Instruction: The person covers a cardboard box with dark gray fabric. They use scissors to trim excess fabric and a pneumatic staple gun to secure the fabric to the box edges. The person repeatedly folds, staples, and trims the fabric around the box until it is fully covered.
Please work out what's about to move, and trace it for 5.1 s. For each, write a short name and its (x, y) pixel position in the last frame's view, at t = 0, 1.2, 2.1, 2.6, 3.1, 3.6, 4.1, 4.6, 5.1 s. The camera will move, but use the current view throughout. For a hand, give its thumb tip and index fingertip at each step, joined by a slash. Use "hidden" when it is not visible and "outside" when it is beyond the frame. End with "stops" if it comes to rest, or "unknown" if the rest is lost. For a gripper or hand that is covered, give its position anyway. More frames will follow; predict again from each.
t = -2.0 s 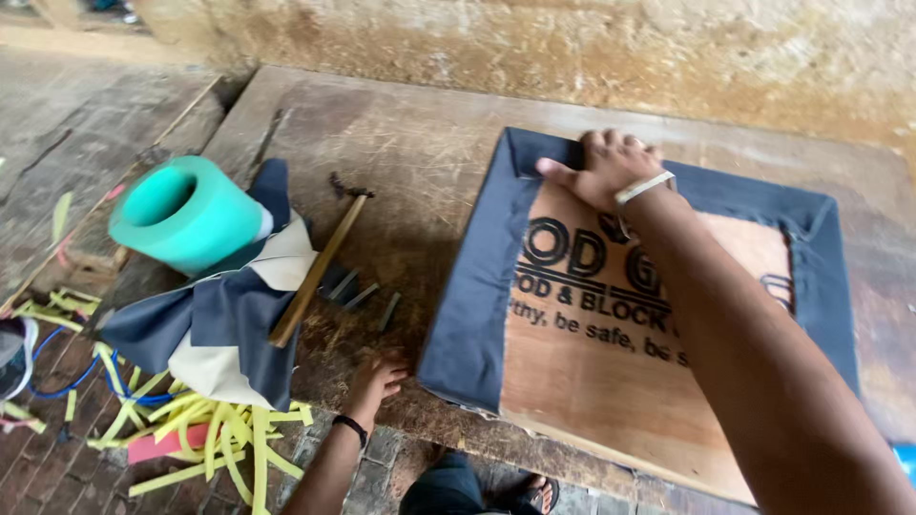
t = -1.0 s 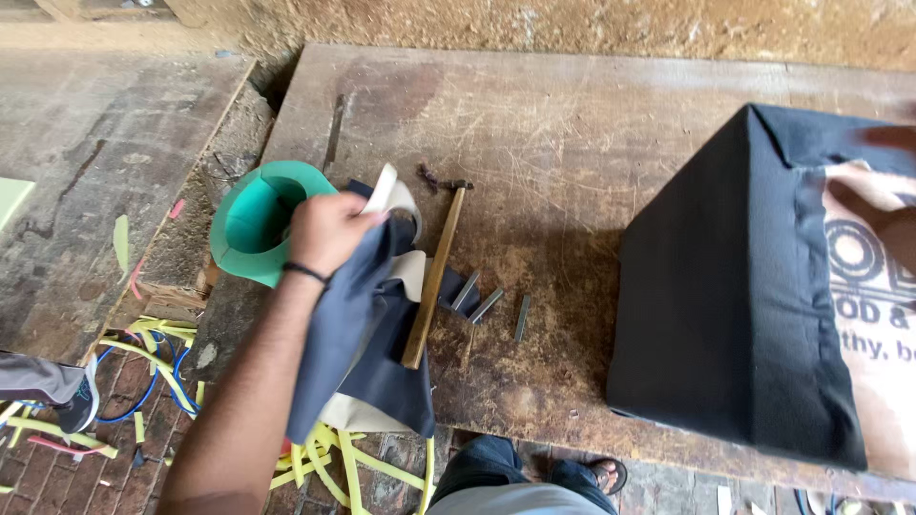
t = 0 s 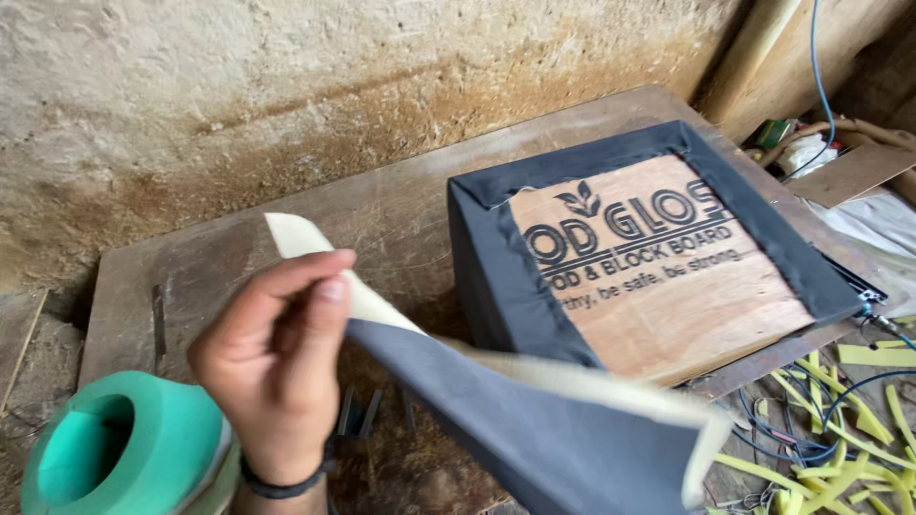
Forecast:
dark gray fabric sheet: (537, 415) (723, 276) (666, 268) (624, 263) (601, 261) (662, 271) (884, 320) outside (649, 278)
left hand: (325, 287)/(323, 265) (547, 261)/(529, 231) (617, 268)/(613, 227) (516, 174)/(491, 151) (545, 151)/(531, 125) (531, 404)/(499, 380) (697, 344)/(621, 282) (533, 454)/(505, 429) (430, 207)/(415, 193)
right hand: (792, 415)/(800, 375) (844, 290)/(826, 263) (697, 165)/(719, 115) (564, 281)/(564, 212) (547, 259)/(545, 205) (525, 264)/(501, 248) (597, 149)/(597, 141) outside (700, 107)/(711, 109)

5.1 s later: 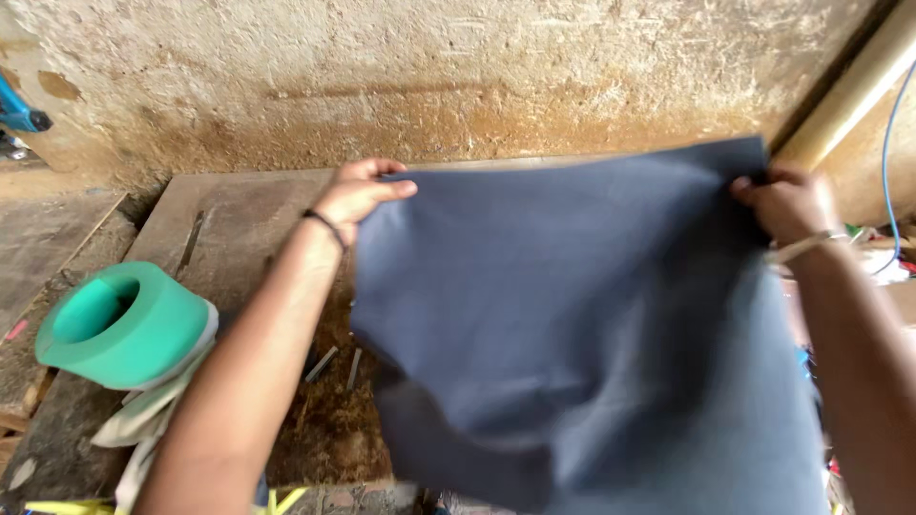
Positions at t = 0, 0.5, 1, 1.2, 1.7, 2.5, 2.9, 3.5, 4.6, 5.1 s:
dark gray fabric sheet: (580, 329) (578, 310) (586, 310) (579, 306) (572, 313) (576, 320) (571, 323) (586, 330) (579, 306) (583, 309)
blue pneumatic staple gun: hidden hidden hidden hidden hidden hidden hidden hidden (842, 387) (809, 210)
left hand: (409, 192)/(404, 176) (423, 177)/(416, 166) (468, 190)/(461, 185) (467, 188)/(460, 181) (467, 182)/(448, 177) (497, 184)/(487, 181) (471, 177)/(463, 179) (657, 217)/(661, 183) (643, 208)/(650, 189) (648, 212)/(655, 189)
right hand: (737, 186)/(751, 191) (725, 206)/(744, 206) (705, 205)/(705, 190) (698, 201)/(697, 188) (696, 199)/(706, 202) (698, 206)/(708, 211) (700, 202)/(709, 206) (703, 200)/(714, 200) (806, 397)/(837, 407) (784, 213)/(786, 225)

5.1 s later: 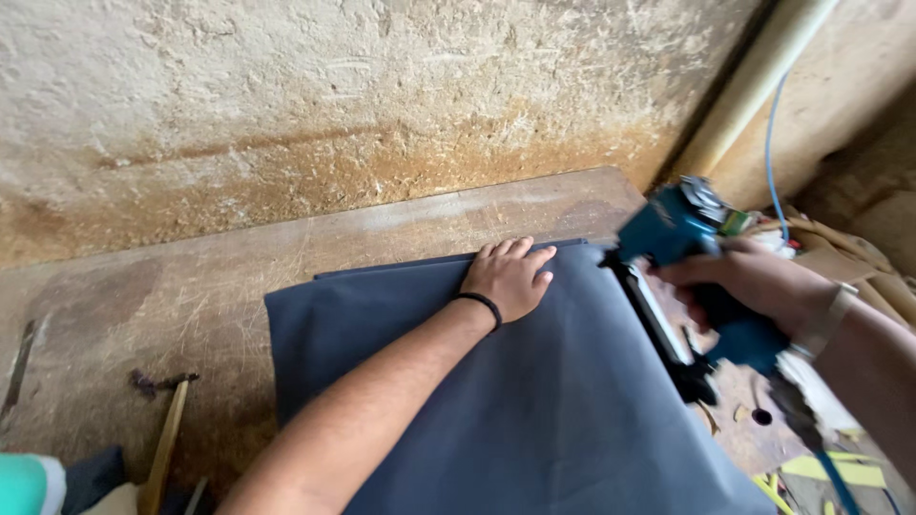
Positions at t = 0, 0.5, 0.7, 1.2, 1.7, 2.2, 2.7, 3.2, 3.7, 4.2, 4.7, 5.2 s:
dark gray fabric sheet: (501, 393) (518, 407) (521, 401) (517, 383) (494, 397) (480, 405) (514, 410) (512, 410) (507, 403) (490, 411) (491, 409) (504, 393)
blue pneumatic staple gun: (694, 286) (555, 274) (554, 268) (489, 255) (199, 288) (154, 298) (493, 265) (471, 259) (376, 259) (280, 272) (242, 269) (695, 320)
left hand: (546, 278)/(548, 249) (554, 282)/(554, 251) (550, 279)/(551, 248) (369, 271)/(354, 272) (347, 278)/(343, 270) (344, 278)/(342, 276) (453, 326)/(452, 266) (453, 324)/(454, 269) (441, 335)/(441, 270) (410, 345)/(404, 287) (408, 342)/(405, 298) (400, 347)/(403, 302)
right hand: (671, 275)/(674, 285) (592, 264)/(604, 273) (589, 263)/(604, 274) (548, 249)/(557, 260) (380, 282)/(398, 291) (358, 289)/(372, 298) (563, 259)/(566, 266) (547, 261)/(545, 270) (483, 263)/(489, 271) (419, 271)/(436, 284) (398, 271)/(415, 284) (709, 332)/(719, 338)

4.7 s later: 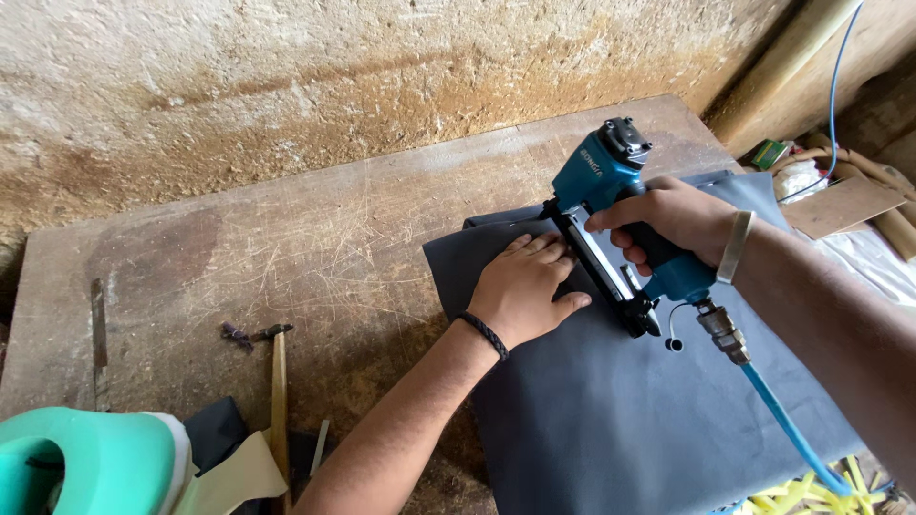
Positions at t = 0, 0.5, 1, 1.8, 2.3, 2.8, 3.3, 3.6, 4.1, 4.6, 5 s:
dark gray fabric sheet: (637, 365) (652, 349) (623, 365) (659, 380) (662, 384) (618, 359) (608, 353) (605, 358) (603, 361) (606, 366) (536, 357)
blue pneumatic staple gun: (623, 222) (894, 269) (777, 332) (796, 340) stops
large metal scissors: hidden hidden (838, 354) (838, 354) (838, 354) (838, 354) (838, 354) (838, 354) (838, 354) (838, 354) (733, 303)
left hand: (586, 300)/(567, 252) (581, 305)/(573, 256) (663, 369)/(626, 279) outside/(842, 482) (485, 288)/(431, 260) (461, 250)/(452, 260) (476, 252)/(468, 239) (461, 229)/(452, 221) (463, 246)/(453, 249) (415, 282)/(407, 273) (390, 329)/(377, 326)
right hand: (594, 222)/(611, 237) (867, 283)/(874, 288) (779, 342)/(789, 318) (790, 253)/(792, 241) (545, 270)/(522, 240) (496, 249)/(463, 223) (494, 219)/(480, 209) (518, 231)/(491, 227) (515, 243)/(490, 237) (750, 188)/(739, 180) (738, 324)/(733, 319)

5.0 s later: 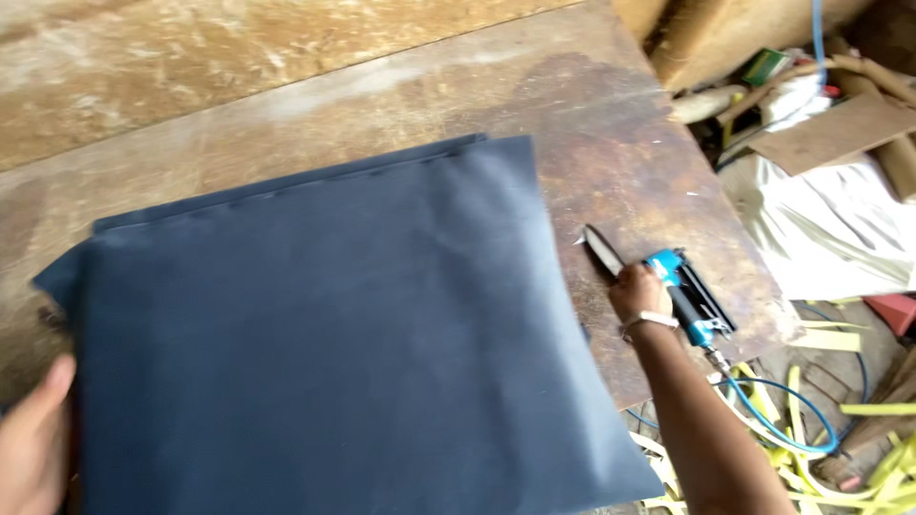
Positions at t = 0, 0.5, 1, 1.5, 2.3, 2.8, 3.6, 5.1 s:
dark gray fabric sheet: (343, 351) (386, 365) (428, 331) (381, 336) (379, 394) (342, 370) (321, 391) (321, 391)
large metal scissors: (615, 267) (649, 301) (555, 450) outside outside outside outside outside
left hand: (75, 357)/(119, 342) (126, 502)/(154, 480) outside/(175, 499) outside outside outside outside (196, 418)/(229, 399)
right hand: (629, 288)/(628, 282) (640, 334)/(658, 343) (541, 414)/(562, 418) outside outside outside outside outside/(116, 512)

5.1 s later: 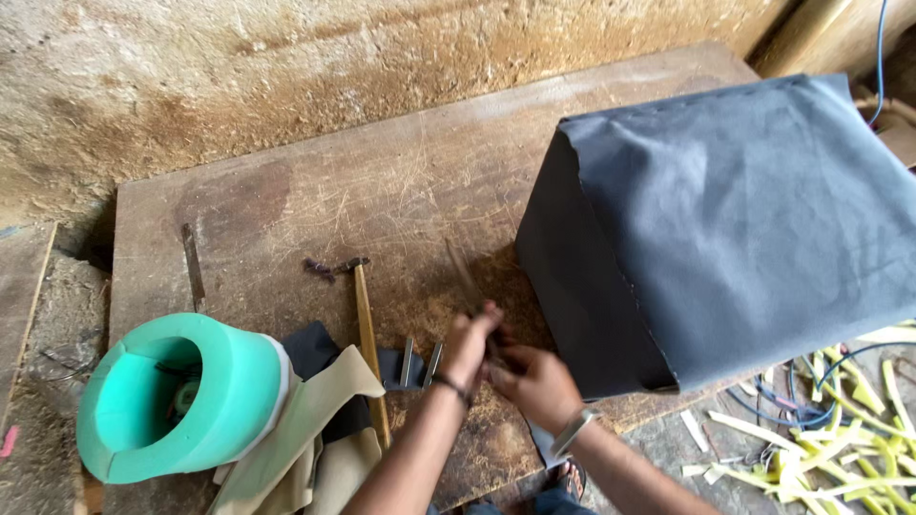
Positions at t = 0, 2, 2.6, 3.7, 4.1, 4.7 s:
dark gray fabric sheet: (737, 229) (737, 229) (693, 237) (637, 263) stops
blue pneumatic staple gun: hidden (785, 255) (751, 167) (734, 199) stops
large metal scissors: (478, 303) hidden hidden (484, 257) stops
right hand: (490, 369)/(494, 360) (789, 283)/(795, 269) (786, 207)/(782, 164) (548, 138)/(533, 118) (550, 135)/(540, 123) (554, 141)/(541, 143)

